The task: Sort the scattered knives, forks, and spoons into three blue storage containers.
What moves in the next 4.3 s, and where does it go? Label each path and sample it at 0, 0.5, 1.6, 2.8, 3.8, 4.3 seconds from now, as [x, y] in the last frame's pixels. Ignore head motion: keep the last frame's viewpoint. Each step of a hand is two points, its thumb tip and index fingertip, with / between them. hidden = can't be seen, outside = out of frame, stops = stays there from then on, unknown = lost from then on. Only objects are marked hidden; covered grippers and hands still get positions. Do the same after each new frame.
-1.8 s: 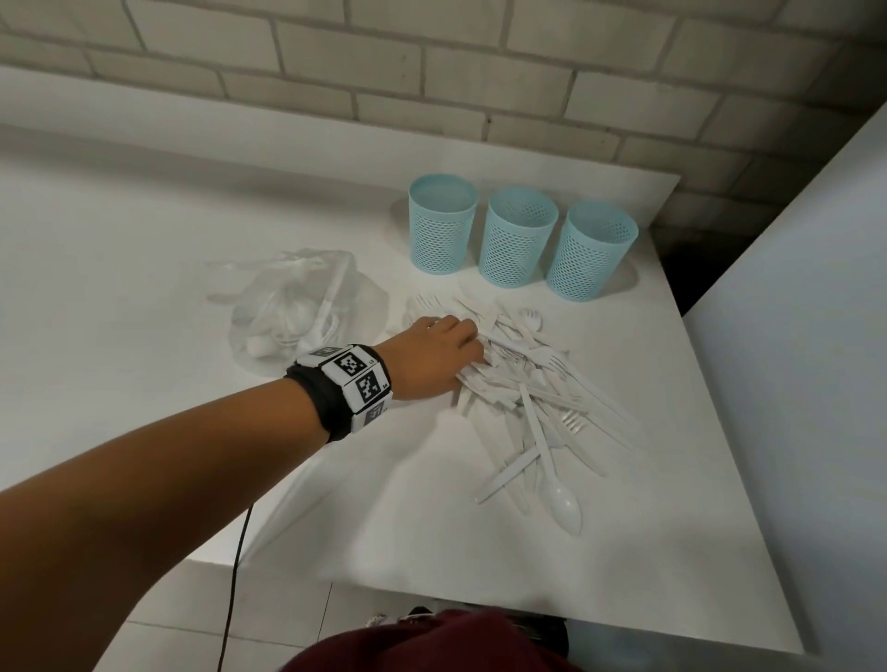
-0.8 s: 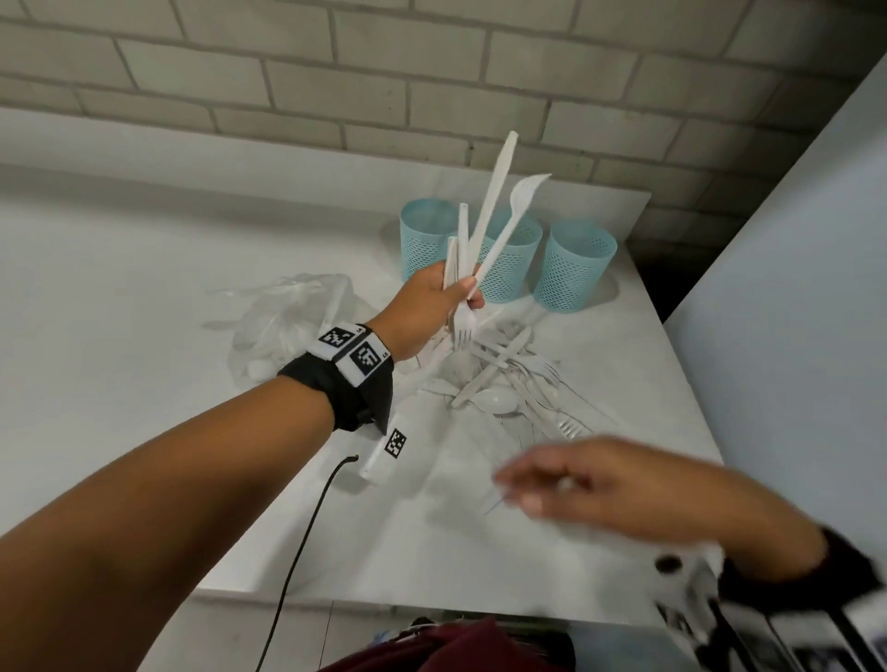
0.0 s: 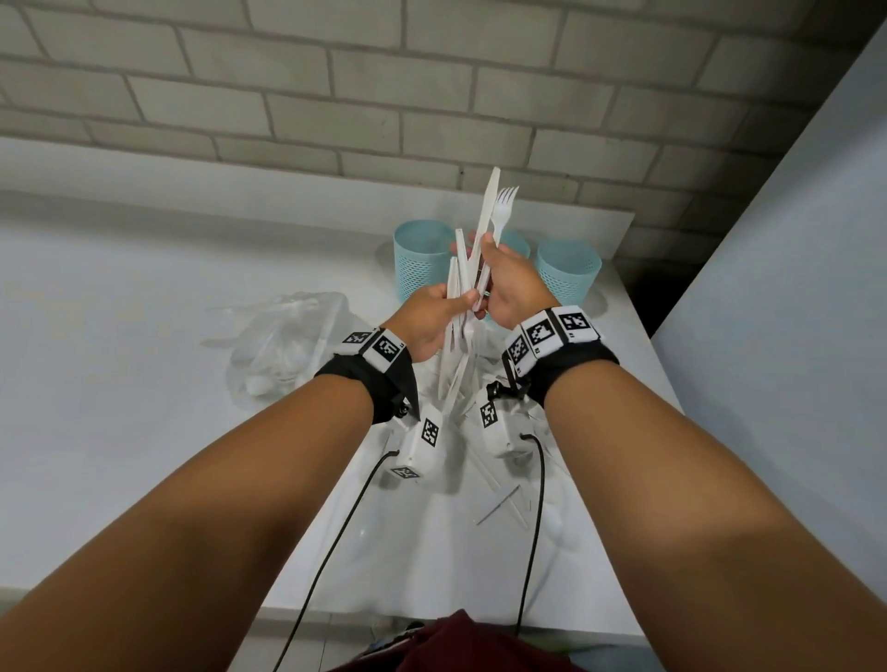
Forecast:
bunch of white plastic cutlery: [460, 294] [450, 305] [431, 308] [437, 302] [440, 300] [445, 306]
white plastic fork: [495, 241] [509, 250] [544, 292] [507, 285] [512, 236] [508, 238]
white plastic fork: [464, 284] [456, 300] [465, 285] [535, 256] [524, 223] [521, 226]
left hand: [476, 295]/[488, 292] [461, 293]/[469, 283] [441, 275]/[449, 273] [442, 265]/[451, 255] [452, 273]/[454, 256] [464, 273]/[467, 258]
right hand: [487, 238]/[467, 242] [516, 235]/[495, 244] [506, 284]/[512, 286] [517, 255]/[493, 258] [503, 233]/[508, 216] [441, 207]/[441, 225]

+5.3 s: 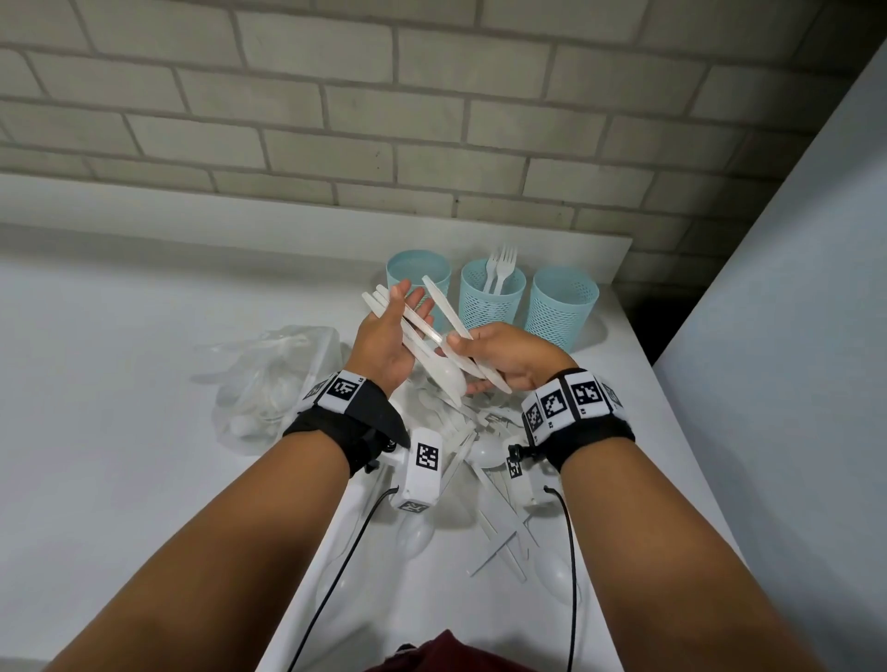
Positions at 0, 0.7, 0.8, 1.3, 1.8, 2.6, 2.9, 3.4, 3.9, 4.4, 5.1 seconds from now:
bunch of white plastic cutlery: [416, 342] [413, 368] [406, 369] [423, 367] [394, 334] hidden hidden hidden hidden hidden hidden
bunch of white plastic knives: [464, 335] [461, 333] [464, 333] [482, 297] [485, 353] [547, 301] [503, 284] [485, 266] [465, 222] [444, 249] [431, 268]
white plastic spoon: hidden hidden hidden hidden hidden [415, 359] [430, 370] [433, 384] [417, 364] [403, 354] [414, 340]
left hand: [399, 288]/[412, 284] [420, 309]/[427, 304] [410, 308]/[417, 306] [415, 303]/[428, 301] [335, 281]/[373, 276] [422, 298]/[427, 301] [449, 320]/[454, 320] [435, 317]/[465, 334] [405, 305]/[423, 305] [363, 282]/[386, 301] [382, 314]/[381, 294]
right hand: [443, 338]/[438, 359] [454, 328]/[462, 352] [464, 332]/[465, 337] [489, 269]/[467, 284] [432, 330]/[444, 361] [514, 268]/[517, 270] [483, 261]/[472, 275] [470, 236]/[460, 245] [457, 200]/[451, 206] [422, 239]/[422, 243] [422, 308]/[447, 349]

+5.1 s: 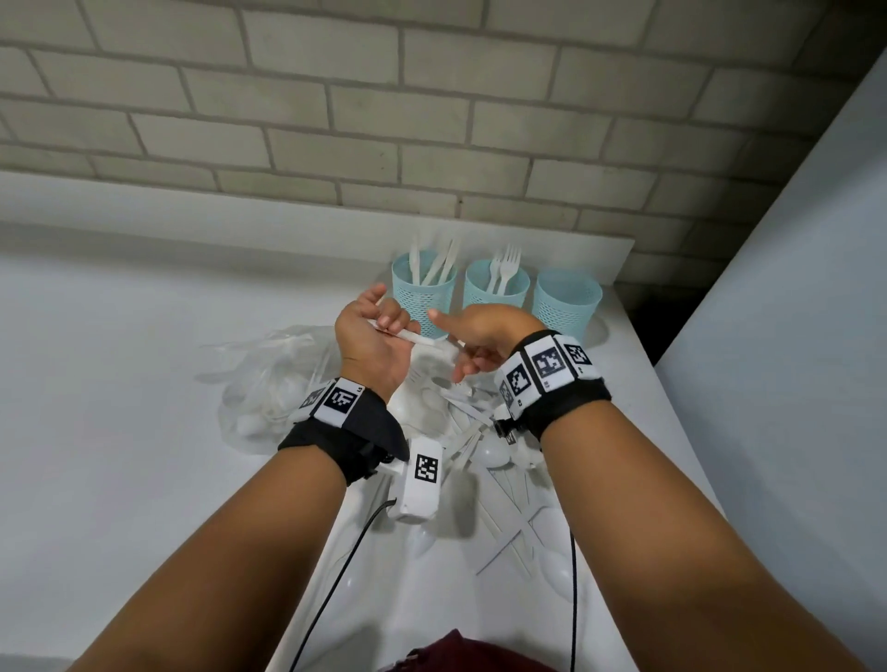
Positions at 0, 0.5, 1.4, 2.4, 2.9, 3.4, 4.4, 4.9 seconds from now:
white plastic spoon: [420, 339] [496, 303] hidden [556, 282] stops
bunch of white plastic cutlery: hidden hidden hidden [430, 380] [446, 405] [447, 387] [410, 360] [442, 341]
pair of white plastic knives: hidden hidden hidden [475, 412] [466, 361] [480, 339] [485, 330] [477, 357]
white plastic fork: hidden hidden hidden hidden hidden hidden [429, 301] [456, 287]
left hand: [388, 313]/[387, 294] [458, 319]/[475, 302] [389, 421]/[375, 419] [445, 406]/[448, 413] [446, 385]/[453, 386] [435, 360]/[454, 362] [397, 333]/[411, 335] [434, 318]/[457, 311]
right hand: [427, 308]/[451, 349] [526, 285]/[533, 266] [540, 287]/[536, 293] [465, 398]/[484, 408] [466, 367]/[465, 369] [480, 330]/[471, 328] [487, 320]/[481, 320] [468, 348]/[467, 344]

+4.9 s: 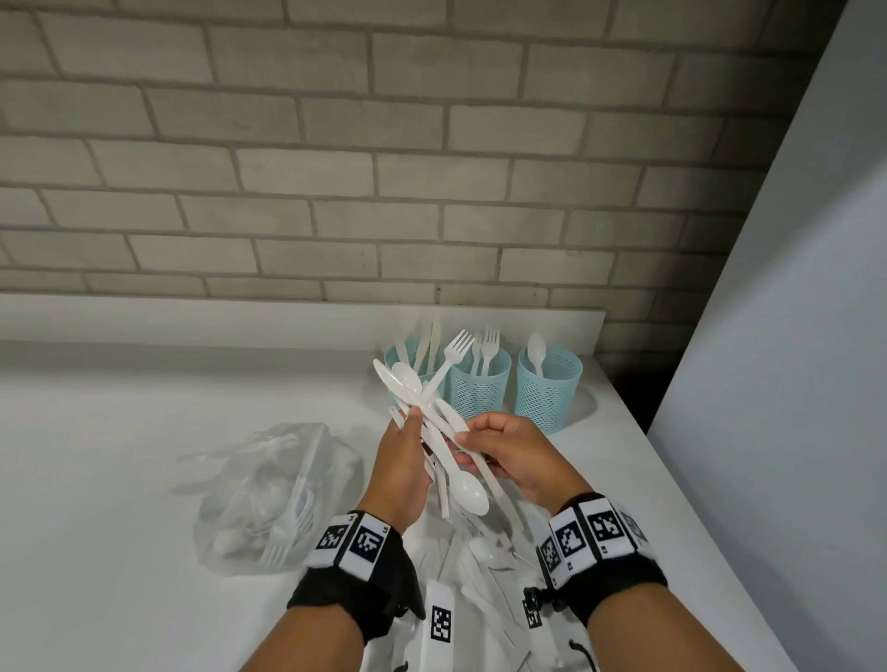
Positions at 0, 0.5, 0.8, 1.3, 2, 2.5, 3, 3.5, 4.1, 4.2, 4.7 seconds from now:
bunch of white plastic cutlery: [430, 430] [433, 437] [428, 433] [452, 443] [414, 427] [394, 436] [407, 436] [416, 440] [417, 429] [420, 434] [438, 447]
pair of white plastic knives: [466, 443] [470, 456] [518, 434] [477, 391] [472, 358] [447, 299] [437, 357] stops
white plastic fork: [439, 374] [438, 377] [427, 371] [472, 366] [434, 376] [421, 389] [434, 386] [453, 379] [481, 348] [463, 357] [463, 357]
left hand: [419, 407]/[442, 398] [417, 409]/[442, 406] [418, 411]/[430, 401] [454, 412]/[460, 391] [404, 398]/[412, 389] [384, 405]/[392, 399] [398, 405]/[406, 401] [410, 406]/[422, 403] [426, 396]/[430, 406] [424, 404]/[437, 411] [443, 419]/[458, 406]
right hand: [457, 435]/[455, 431] [455, 447]/[453, 447] [497, 402]/[491, 398] [442, 393]/[452, 394] [471, 330]/[463, 336] [446, 279]/[440, 273] [459, 342]/[483, 333] [438, 382]/[448, 392] [487, 332]/[494, 323] [488, 329]/[500, 314] [429, 386]/[442, 404]

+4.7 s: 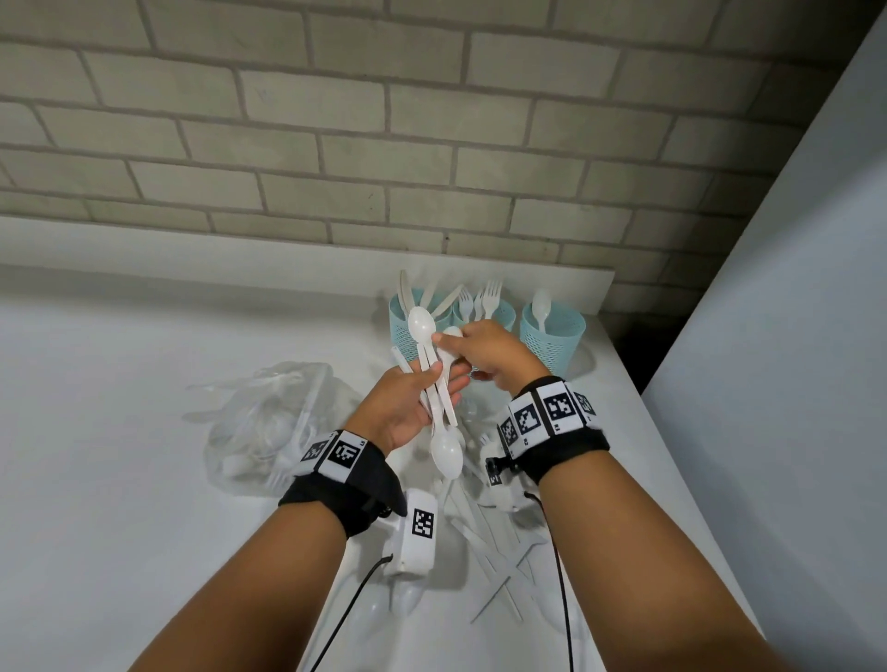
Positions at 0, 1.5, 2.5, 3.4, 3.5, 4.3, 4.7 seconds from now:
bunch of white plastic spoons: hidden [502, 354] [487, 341] [547, 306] [588, 280] [561, 305] [549, 315]
white plastic fork: [421, 395] [417, 397] [441, 429] [453, 412] [447, 410] [435, 371] [442, 362]
left hand: [443, 366]/[459, 354] [416, 342]/[440, 349] [469, 380]/[479, 389] [473, 344]/[490, 366] [457, 330]/[483, 356] [401, 345]/[405, 330] [413, 347]/[420, 333]
right hand: [432, 333]/[443, 352] [481, 310]/[492, 314] [481, 312]/[475, 321] [535, 277]/[529, 290] [579, 246]/[570, 265] [500, 266]/[500, 278] [454, 352]/[460, 373]

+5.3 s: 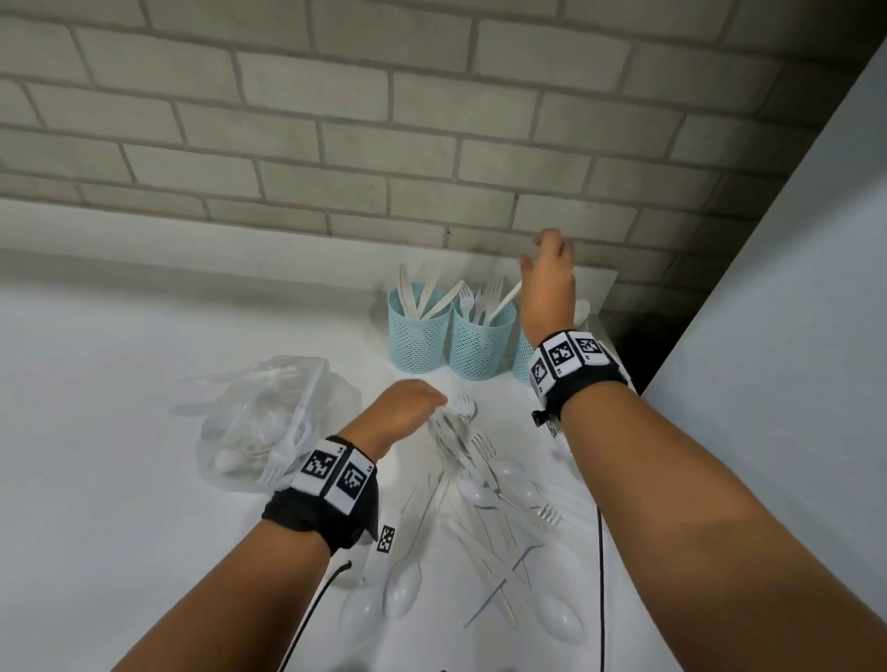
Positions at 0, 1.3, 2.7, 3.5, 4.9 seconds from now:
bunch of white plastic cutlery: [441, 533] [463, 537] [448, 499] [447, 434] [447, 417]
bunch of white plastic cutlery: [499, 492] [514, 526] [477, 458] [523, 418] [482, 395]
left hand: [440, 393]/[448, 399] [472, 589]/[439, 478] [468, 466]/[470, 469] [459, 423]/[465, 427] [461, 390]/[476, 391]
right hand: [529, 257]/[540, 244] [518, 593]/[544, 483] [458, 478]/[462, 475] [504, 426]/[508, 433] [469, 384]/[455, 389]

